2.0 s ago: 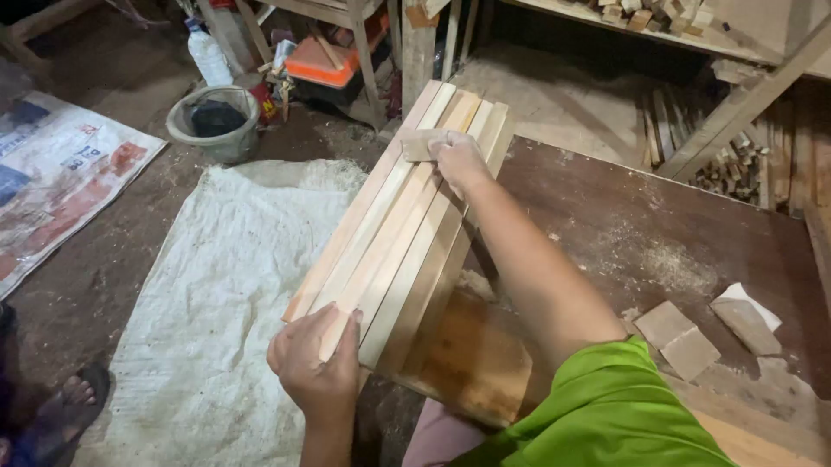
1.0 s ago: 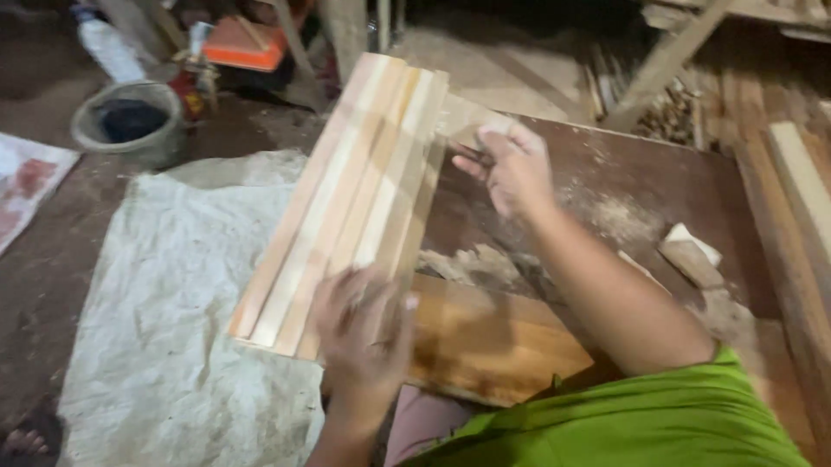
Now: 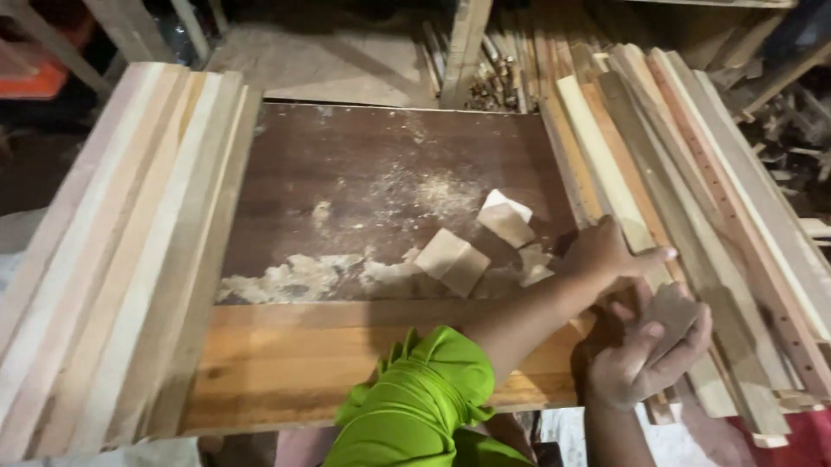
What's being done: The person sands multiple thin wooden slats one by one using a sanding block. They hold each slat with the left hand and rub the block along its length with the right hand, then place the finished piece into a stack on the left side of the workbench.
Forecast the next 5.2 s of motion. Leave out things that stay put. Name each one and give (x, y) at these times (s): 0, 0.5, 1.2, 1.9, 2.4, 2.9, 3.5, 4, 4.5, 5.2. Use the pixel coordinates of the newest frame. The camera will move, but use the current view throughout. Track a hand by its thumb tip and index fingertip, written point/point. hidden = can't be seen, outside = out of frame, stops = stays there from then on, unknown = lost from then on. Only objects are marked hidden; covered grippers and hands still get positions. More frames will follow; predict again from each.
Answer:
folded brown sandpaper: (671, 318) (636, 328) (626, 309) (631, 314) (626, 314) (619, 330) (496, 235) (432, 216) (408, 217) (586, 172)
pale cream wooden slat with holes: (626, 214) (626, 214) (626, 214) (617, 208) (616, 216) (574, 179) (425, 290) (319, 311) (325, 313) (325, 321)
left hand: (676, 255)/(631, 261) (660, 237)/(597, 225) (631, 210)/(592, 168) (643, 230)/(628, 203) (638, 233)/(606, 208) (562, 159)/(549, 153) (432, 242)/(435, 240) (333, 317)/(329, 269) (315, 326)/(317, 295) (317, 330)/(321, 299)
right hand: (661, 324)/(702, 308) (629, 332)/(675, 313) (618, 315)/(667, 293) (629, 320)/(676, 301) (637, 325)/(678, 305) (609, 337)/(643, 316) (488, 242)/(480, 210) (436, 229)/(419, 205) (437, 254)/(390, 214) (592, 192)/(586, 167)

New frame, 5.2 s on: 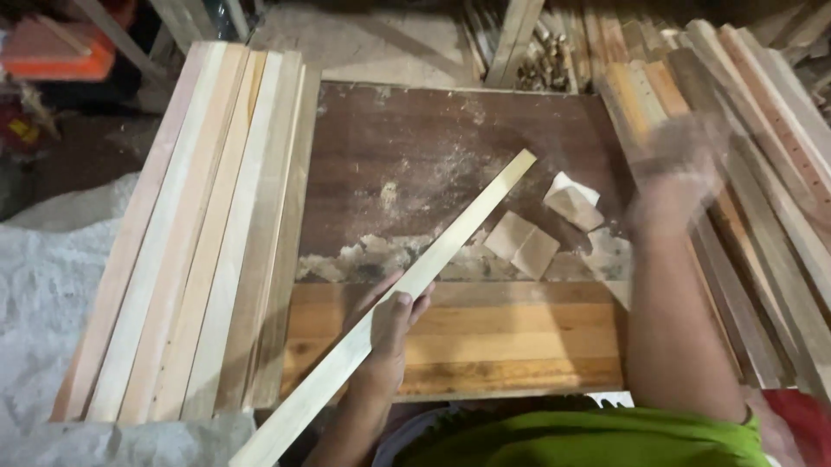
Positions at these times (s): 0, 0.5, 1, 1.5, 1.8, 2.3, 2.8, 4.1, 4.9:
folded brown sandpaper: (675, 140) (585, 145) (518, 171) (491, 193) (473, 207) (497, 181) (527, 161) (427, 250) (486, 158)
left hand: (408, 296)/(398, 268) (412, 297)/(410, 267) (405, 295)/(401, 269) (402, 295)/(400, 271) (400, 292)/(403, 273) (397, 301)/(395, 281) (397, 297)/(392, 274) (397, 298)/(380, 278) (395, 301)/(391, 275)
right hand: (683, 160)/(673, 135) (634, 185)/(603, 138) (513, 175)/(502, 174) (535, 230)/(523, 237) (511, 254)/(468, 204) (505, 233)/(492, 182) (530, 197)/(505, 164) (437, 283)/(413, 243) (509, 192)/(468, 151)

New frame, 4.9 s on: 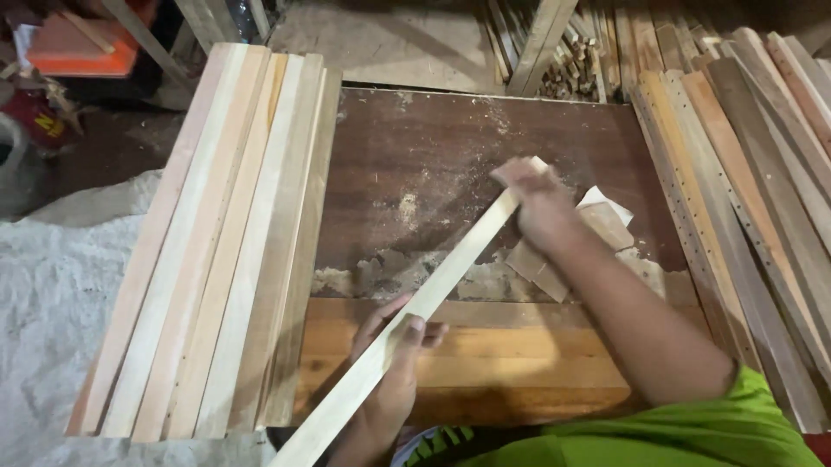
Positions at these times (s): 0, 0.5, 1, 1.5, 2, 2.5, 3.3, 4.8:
folded brown sandpaper: (515, 175) (506, 203) (484, 224) (467, 266) (467, 259) (446, 270) (530, 180) (524, 190)
pale cream wooden slat with holes: (425, 302) (429, 307) (428, 316) (429, 322) (419, 323) (421, 313) (421, 316) (294, 277)
left hand: (419, 326)/(415, 296) (434, 331)/(423, 308) (437, 335)/(426, 319) (443, 340)/(435, 335) (431, 334)/(427, 313) (428, 327)/(426, 311) (430, 332)/(418, 308) (400, 289)/(396, 270)
right hand: (538, 212)/(496, 166) (512, 204)/(500, 191) (521, 247)/(466, 236) (475, 299)/(456, 268) (501, 279)/(461, 251) (455, 318)/(442, 265) (554, 209)/(511, 175) (534, 197)/(529, 206)

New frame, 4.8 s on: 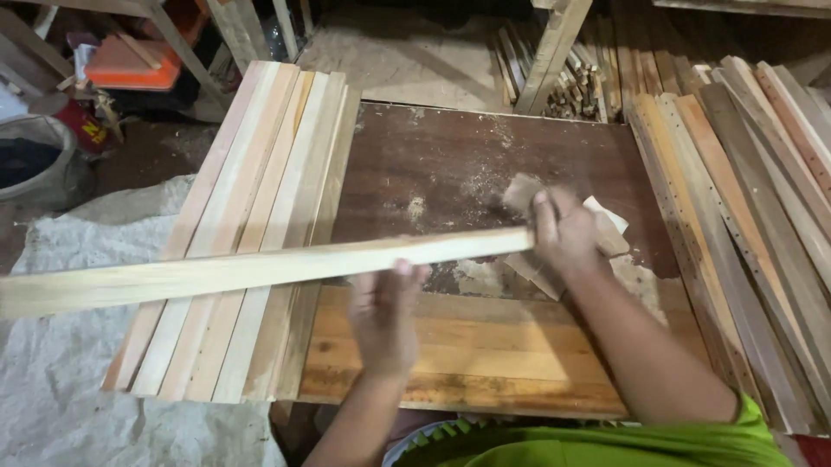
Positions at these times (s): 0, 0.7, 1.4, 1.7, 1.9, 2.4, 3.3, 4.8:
folded brown sandpaper: (525, 196) (490, 226) (495, 229) (461, 252) (491, 203) (473, 226) (543, 170) (487, 212)
pale cream wooden slat with holes: (312, 263) (458, 279) (434, 276) (437, 279) (438, 271) (442, 268) (437, 264) (441, 274)
left hand: (406, 272)/(403, 258) (466, 292)/(483, 326) (423, 285)/(427, 260) (425, 285)/(427, 270) (423, 283)/(426, 266) (415, 284)/(419, 271) (420, 279)/(423, 263) (431, 289)/(432, 273)
right hand: (533, 202)/(529, 212) (500, 225)/(483, 221) (506, 226)/(493, 232) (502, 258)/(464, 236) (520, 231)/(492, 195) (497, 238)/(465, 218) (563, 203)/(528, 170) (505, 223)/(470, 224)

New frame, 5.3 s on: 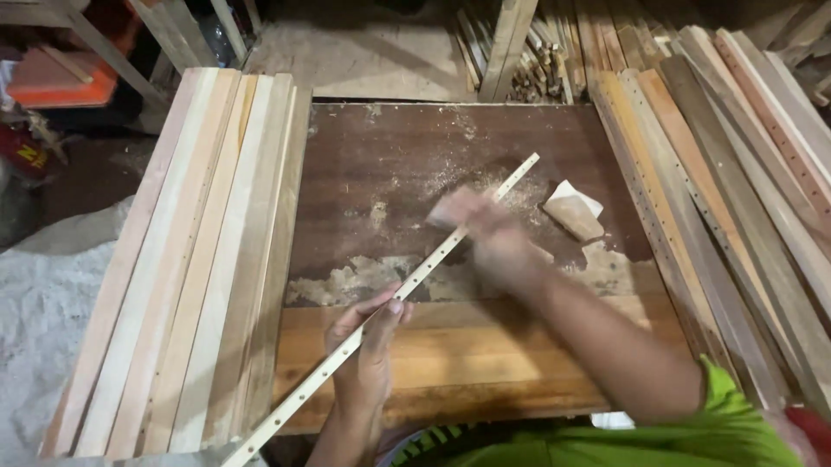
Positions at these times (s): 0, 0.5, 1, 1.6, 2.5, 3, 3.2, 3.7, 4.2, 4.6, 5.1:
folded brown sandpaper: (452, 210) (420, 269) (421, 253) (411, 262) (521, 177) (497, 183) (496, 182) (529, 152) (474, 139) (301, 136) (194, 156)
pale cream wooden slat with holes: (403, 293) (400, 295) (401, 296) (401, 294) (417, 283) (410, 278) (410, 279) (411, 276) (366, 280) (273, 272) (197, 252)
left hand: (396, 311)/(396, 298) (389, 308)/(388, 286) (390, 307)/(391, 290) (402, 306)/(393, 289) (384, 304)/(392, 293) (391, 306)/(386, 285) (393, 307)/(389, 283) (394, 306)/(390, 282) (343, 333)/(341, 305) (196, 443)/(180, 414) (126, 429)/(108, 432)
right hand: (486, 234)/(448, 216) (466, 285)/(421, 253) (441, 276)/(417, 255) (454, 278)/(413, 262) (539, 200)/(514, 167) (517, 210)/(477, 184) (522, 212)/(480, 182) (550, 180)/(521, 145) (473, 159)/(473, 155) (313, 160)/(317, 151) (215, 165)/(211, 160)

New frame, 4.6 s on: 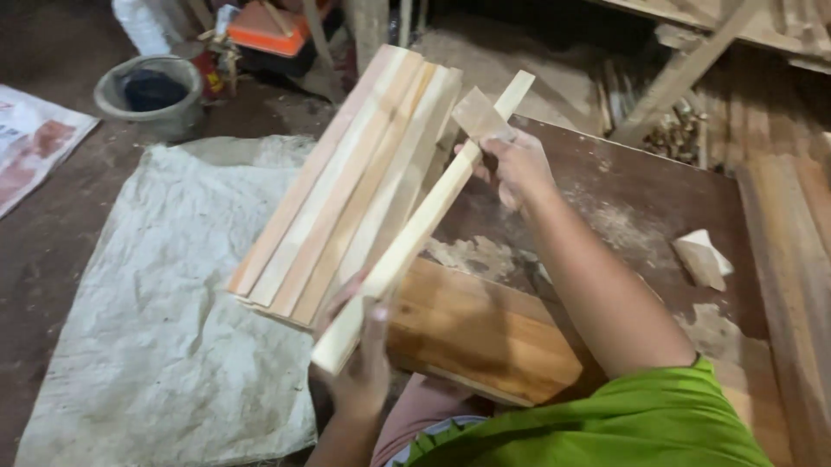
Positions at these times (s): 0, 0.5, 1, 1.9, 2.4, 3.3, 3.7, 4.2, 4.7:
folded brown sandpaper: (480, 118) (388, 109) (379, 117) (521, 121) (823, 333) (774, 377) (758, 391) (747, 357) (655, 254)
pale cream wooden slat with holes: (426, 217) (370, 183) (375, 175) stops
orange-brown wooden slat: outside outside outside outside outside outside outside (699, 279) (540, 339)
left hand: (381, 306)/(365, 285) (314, 284)/(302, 281) (325, 277)/(314, 276) (376, 276)/(361, 257) (724, 358)/(706, 364) outside outside (721, 245)/(723, 250) (542, 320)/(553, 320)
right hand: (484, 139)/(485, 134) (402, 121)/(396, 117) (393, 124)/(387, 123) (519, 142)/(521, 134) (804, 330)/(807, 333) (744, 399)/(754, 398) (718, 376)/(727, 378) (735, 358)/(752, 355) (654, 265)/(649, 238)

